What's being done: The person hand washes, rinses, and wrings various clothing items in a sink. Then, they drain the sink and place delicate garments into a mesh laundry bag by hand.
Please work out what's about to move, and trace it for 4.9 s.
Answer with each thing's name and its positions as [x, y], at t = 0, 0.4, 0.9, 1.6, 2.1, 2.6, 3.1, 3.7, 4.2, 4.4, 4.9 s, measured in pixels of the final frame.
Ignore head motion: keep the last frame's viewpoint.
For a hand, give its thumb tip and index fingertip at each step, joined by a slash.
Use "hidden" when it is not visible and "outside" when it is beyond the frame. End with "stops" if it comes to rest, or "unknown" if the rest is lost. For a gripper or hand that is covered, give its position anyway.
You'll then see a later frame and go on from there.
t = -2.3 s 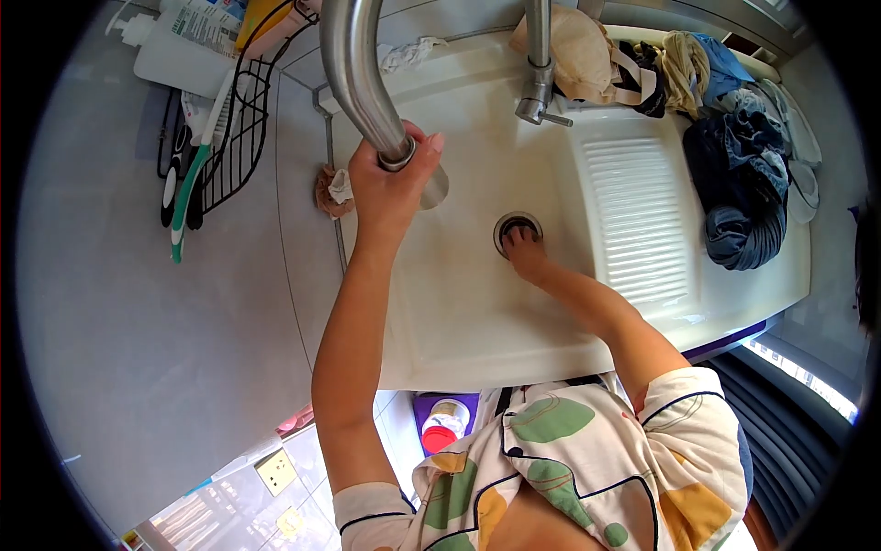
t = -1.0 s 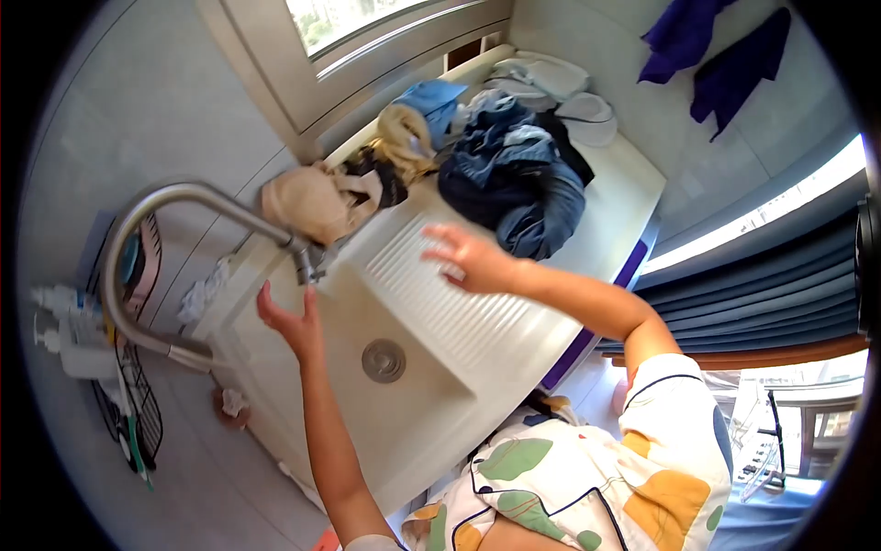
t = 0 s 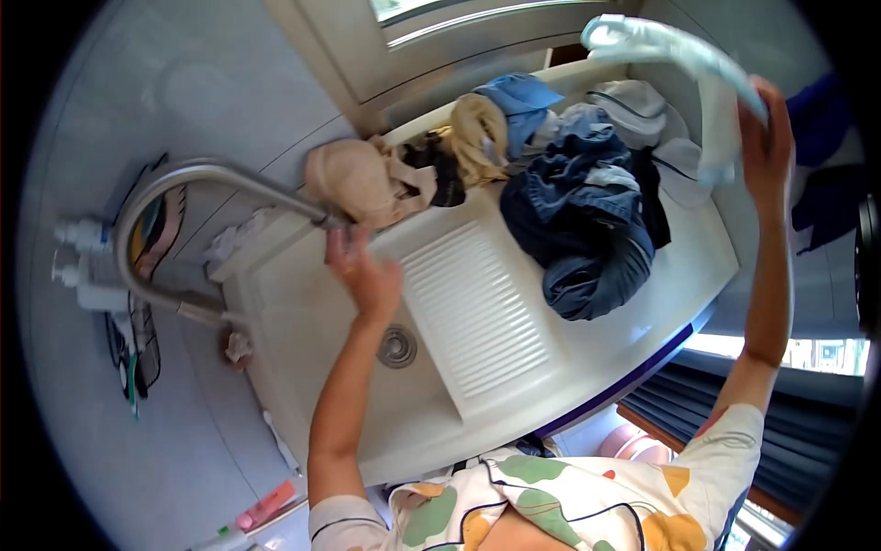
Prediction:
white mesh laundry bag with blue trim: [681, 62] [482, 341] stops
beige bra: [361, 182] [359, 175] [339, 244] [330, 400] [324, 377] [346, 375] [347, 380] [294, 324] [349, 311] [349, 326] [350, 317]
white bra: hidden hidden hidden [418, 169] [393, 412] [392, 402] [392, 402] hidden hidden hidden hidden
black underwear: [420, 158] [420, 158] [420, 158] [425, 123] [354, 389] [378, 371] [378, 371] [402, 398] stops
black lace underwear: [445, 176] [445, 176] [445, 176] [431, 222] [412, 261] [450, 229] [374, 342] [344, 388] stops
pale yellow underwear: [471, 145] [471, 145] [471, 145] [471, 145] [471, 145] [459, 146] [339, 250] [378, 400] stops
left hand: [383, 255]/[357, 221] [375, 194]/[380, 166] [289, 279]/[276, 256] [321, 408]/[309, 399] [324, 390]/[314, 376] [357, 399]/[352, 384] [364, 401]/[357, 385] [311, 364]/[297, 345] [362, 334]/[345, 321] [358, 352]/[341, 341] [344, 332]/[342, 333]
right hand: [739, 106]/[739, 87] [536, 392]/[519, 369] [435, 256]/[414, 227] [395, 176]/[406, 130] [358, 415]/[341, 382] [437, 181]/[430, 149] [344, 289]/[342, 277] [404, 430]/[393, 414] [354, 327]/[347, 313] [352, 329]/[344, 313] [360, 323]/[358, 304]

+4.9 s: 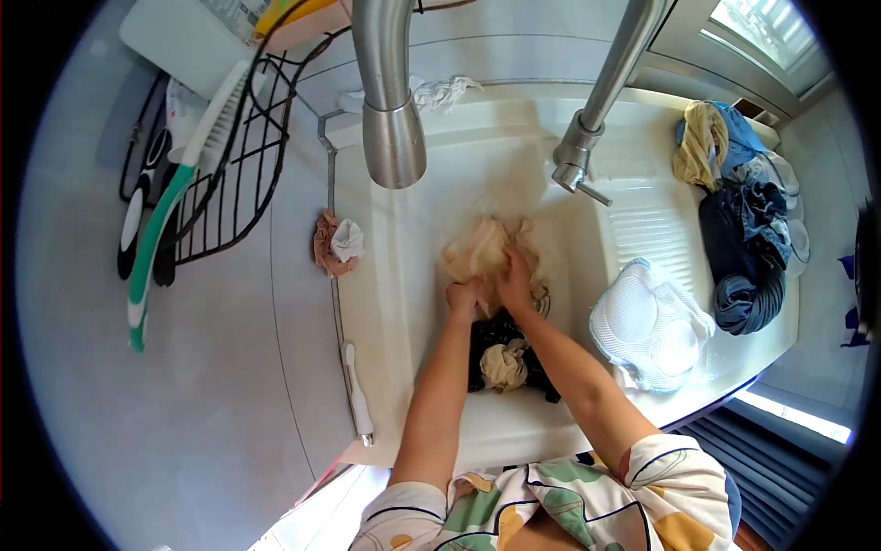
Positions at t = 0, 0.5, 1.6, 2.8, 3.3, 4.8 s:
beige bra: [487, 255] [496, 283] [484, 243] [475, 271] [487, 256] [553, 278]
left hand: [473, 269]/[462, 269] [538, 293]/[532, 265] [472, 303]/[442, 299] [446, 289]/[457, 276] [466, 305]/[452, 306] [512, 287]/[523, 255]
right hand: [498, 265]/[505, 243] [526, 228]/[498, 232] [470, 259]/[473, 232] [476, 241]/[477, 222] [486, 276]/[481, 252] [594, 281]/[541, 269]

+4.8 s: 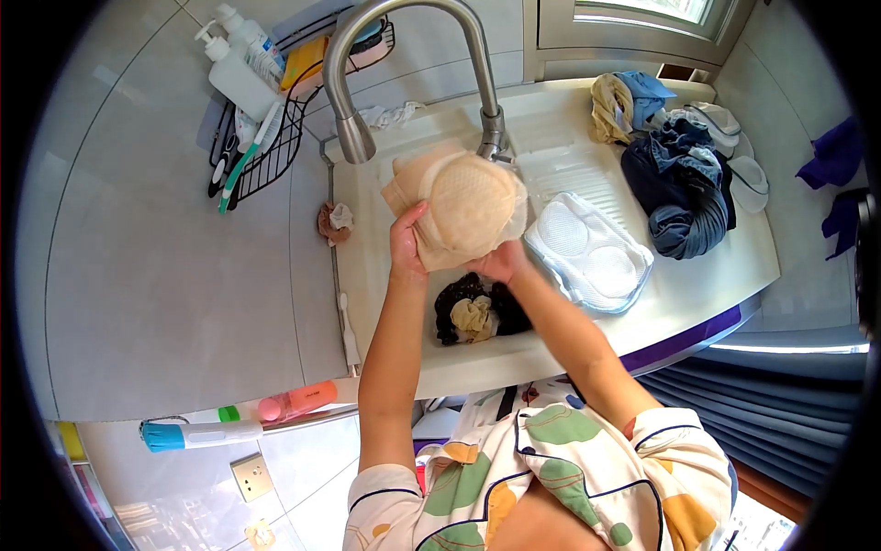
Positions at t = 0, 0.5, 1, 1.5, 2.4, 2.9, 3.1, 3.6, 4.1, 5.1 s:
white mesh laundry bag with blue trim: [589, 253] [589, 253] [589, 253] [595, 256] [619, 229] [601, 224] [600, 227] [613, 220] [604, 231] [604, 231]
beige bra: [461, 207] [442, 222] [411, 265] [521, 306] [620, 266] [602, 257] [600, 258] [612, 260] [632, 260] [632, 260]
white bra: hidden hidden hidden hidden hidden hidden hidden hidden [489, 319] [449, 210]
black lace underwear: [456, 303] [456, 303] [456, 303] [456, 303] [456, 303] [456, 303] [456, 303] [456, 303] [462, 290] [468, 327]
pale yellow underwear: [474, 318] [474, 318] [474, 318] [474, 318] [474, 318] [474, 318] [474, 318] [474, 318] [475, 317] [451, 317]
left hand: [422, 204]/[433, 190] [416, 210]/[426, 202] [430, 248]/[424, 241] [527, 241]/[547, 225] [591, 222]/[581, 226] [571, 219]/[570, 198] [585, 221]/[578, 214] [603, 186]/[597, 187] [478, 328]/[477, 305] [468, 307]/[468, 300]
right hand: [499, 210]/[463, 210] [451, 200]/[455, 195] [427, 292]/[424, 276] [538, 279]/[536, 269] [652, 263]/[637, 256] [620, 267]/[643, 264] [616, 263]/[635, 252] [628, 267]/[634, 268] [628, 268]/[633, 257] [448, 205]/[444, 200]

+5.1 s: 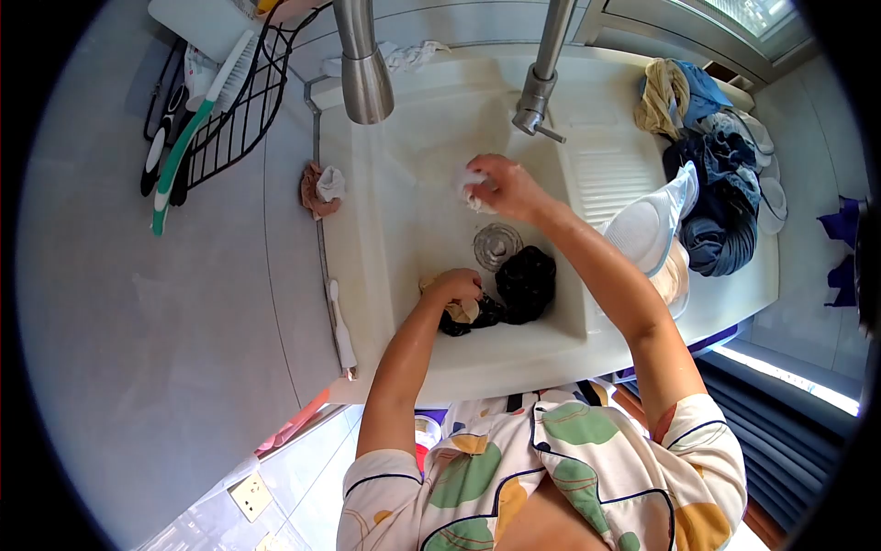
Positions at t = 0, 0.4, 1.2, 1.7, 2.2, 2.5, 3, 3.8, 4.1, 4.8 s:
white bra: [476, 189] [463, 182] [445, 223] [460, 216] [482, 207] [484, 197] [477, 207] [482, 237] [454, 257] [693, 264]
left hand: [477, 294]/[475, 283] [450, 237]/[443, 218] [456, 199]/[470, 188] [444, 235]/[430, 231] [462, 230]/[460, 229] [481, 200]/[477, 181] [442, 188]/[456, 179] [465, 226]/[475, 213] [437, 228]/[464, 231] [583, 231]/[567, 199]
right hand: [479, 185]/[474, 176] [489, 190]/[486, 183] [457, 206]/[463, 196] [486, 196]/[491, 177] [504, 216]/[507, 191] [489, 199]/[490, 187] [508, 205]/[500, 176] [501, 213]/[502, 199] [447, 309]/[450, 302] [728, 249]/[732, 253]

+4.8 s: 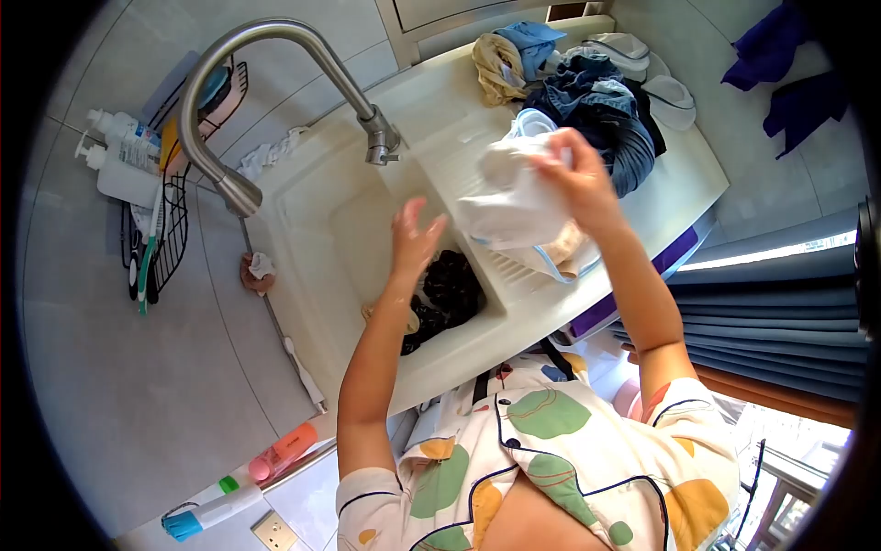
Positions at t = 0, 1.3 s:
white mesh laundry bag with blue trim: [548, 255] [537, 223]
left hand: [443, 221]/[421, 202] [507, 258]/[508, 274]
right hand: [533, 161]/[550, 162] [505, 290]/[517, 278]

